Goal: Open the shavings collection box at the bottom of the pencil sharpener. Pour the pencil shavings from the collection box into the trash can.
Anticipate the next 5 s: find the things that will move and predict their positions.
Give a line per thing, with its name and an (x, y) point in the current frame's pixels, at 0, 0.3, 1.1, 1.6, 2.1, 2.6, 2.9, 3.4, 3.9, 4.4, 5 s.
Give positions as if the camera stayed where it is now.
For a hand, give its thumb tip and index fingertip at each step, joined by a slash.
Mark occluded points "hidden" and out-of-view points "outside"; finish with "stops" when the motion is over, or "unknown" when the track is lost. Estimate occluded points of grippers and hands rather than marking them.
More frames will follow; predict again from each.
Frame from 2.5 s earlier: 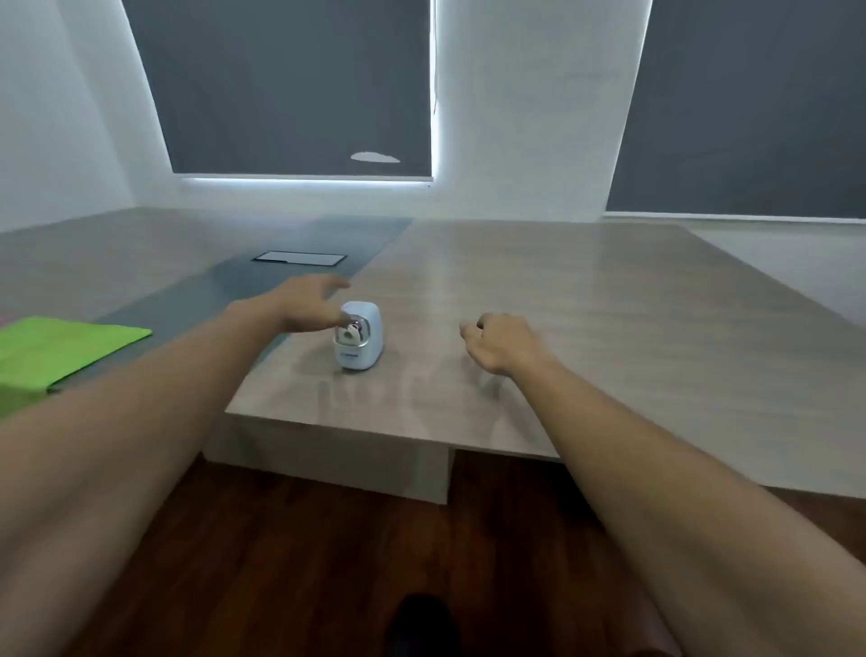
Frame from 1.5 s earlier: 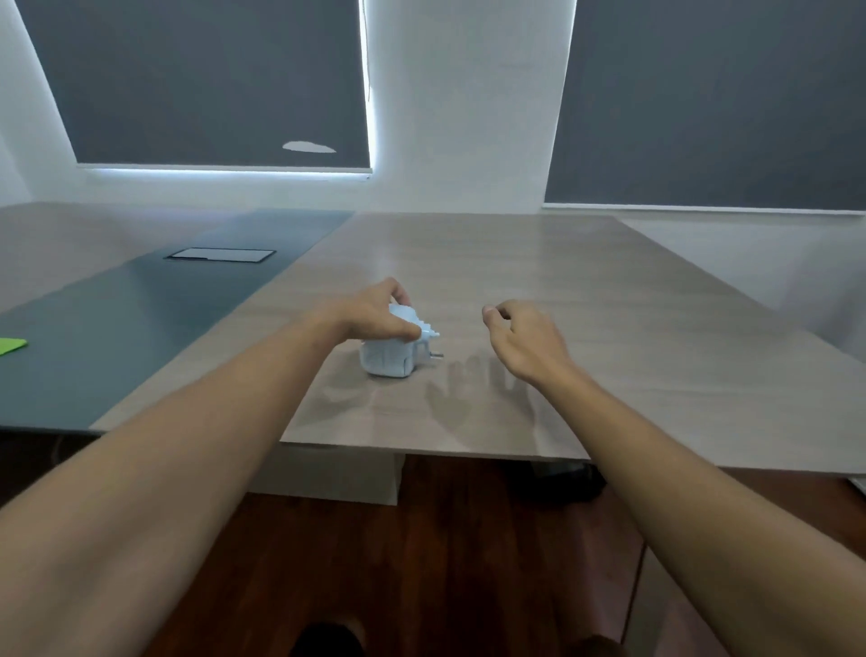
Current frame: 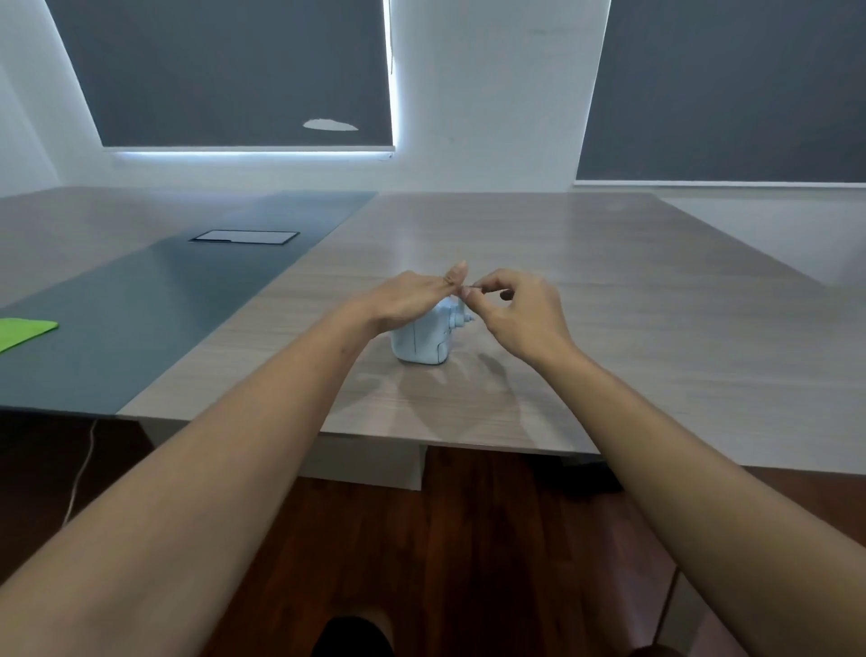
light blue shavings collection box: hidden hidden (443, 343) (452, 343) (510, 347) (553, 349) (637, 359) outside outside outside outside
left hand: (468, 264)/(471, 293) (467, 295)/(466, 301) (466, 299)/(465, 305) (465, 298)/(464, 306) (468, 295)/(462, 290) (487, 278)/(450, 249) (634, 289)/(588, 264) outside outside outside outside
right hand: (464, 284)/(466, 293) (477, 280)/(467, 278) (428, 355)/(451, 324) (443, 356)/(458, 327) (523, 358)/(533, 328) (571, 365)/(581, 331) (657, 377)/(665, 339) outside outside outside outside

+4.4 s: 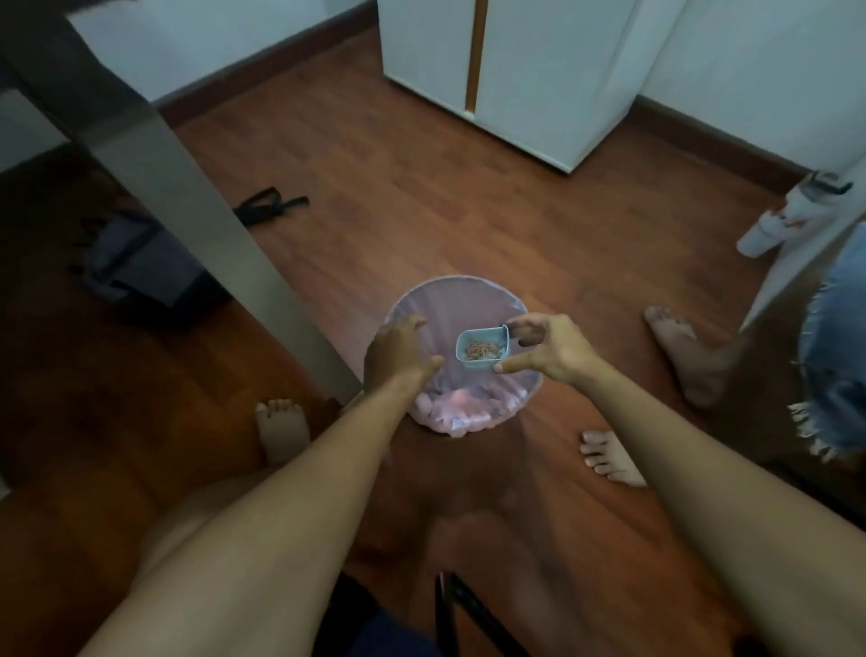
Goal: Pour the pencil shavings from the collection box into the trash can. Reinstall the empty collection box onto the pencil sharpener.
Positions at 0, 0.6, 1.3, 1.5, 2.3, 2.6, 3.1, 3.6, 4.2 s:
light blue shavings collection box: (482, 347) (476, 359) (458, 350) (456, 349) (464, 340) (471, 341) (359, 317) hidden hidden
left hand: (440, 358)/(421, 320) (403, 387)/(388, 346) (404, 383)/(387, 344) (404, 383)/(386, 344) (410, 377)/(390, 345) (395, 363)/(378, 342) (199, 381)/(167, 325) unknown
right hand: (498, 374)/(504, 332) (471, 379)/(479, 342) (462, 361)/(452, 333) (457, 363)/(449, 330) (456, 360)/(463, 322) (465, 358)/(489, 319) (384, 374)/(408, 276) unknown

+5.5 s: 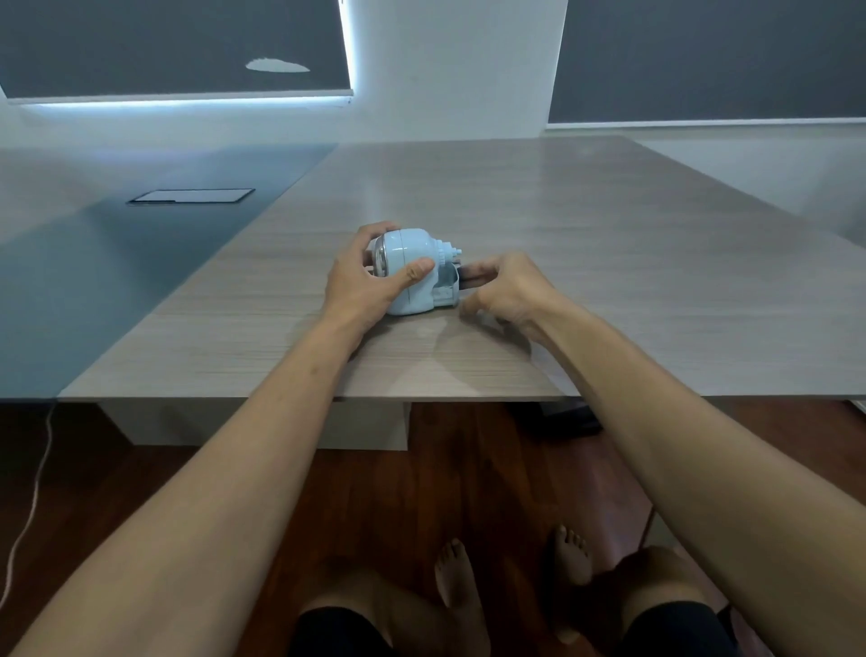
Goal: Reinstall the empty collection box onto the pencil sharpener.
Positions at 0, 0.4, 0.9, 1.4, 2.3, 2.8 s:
light blue pencil sharpener: (410, 271) (414, 273) (419, 271) (415, 274) (403, 257) (386, 267)
left hand: (432, 261)/(401, 229) (434, 264)/(410, 228) (440, 261)/(417, 230) (425, 283)/(403, 231) (408, 273)/(372, 235) (402, 287)/(353, 234)
right hand: (464, 316)/(450, 280) (441, 302)/(452, 280) (444, 301)/(447, 282) (449, 307)/(447, 288) (447, 258)/(443, 236) (414, 254)/(409, 245)

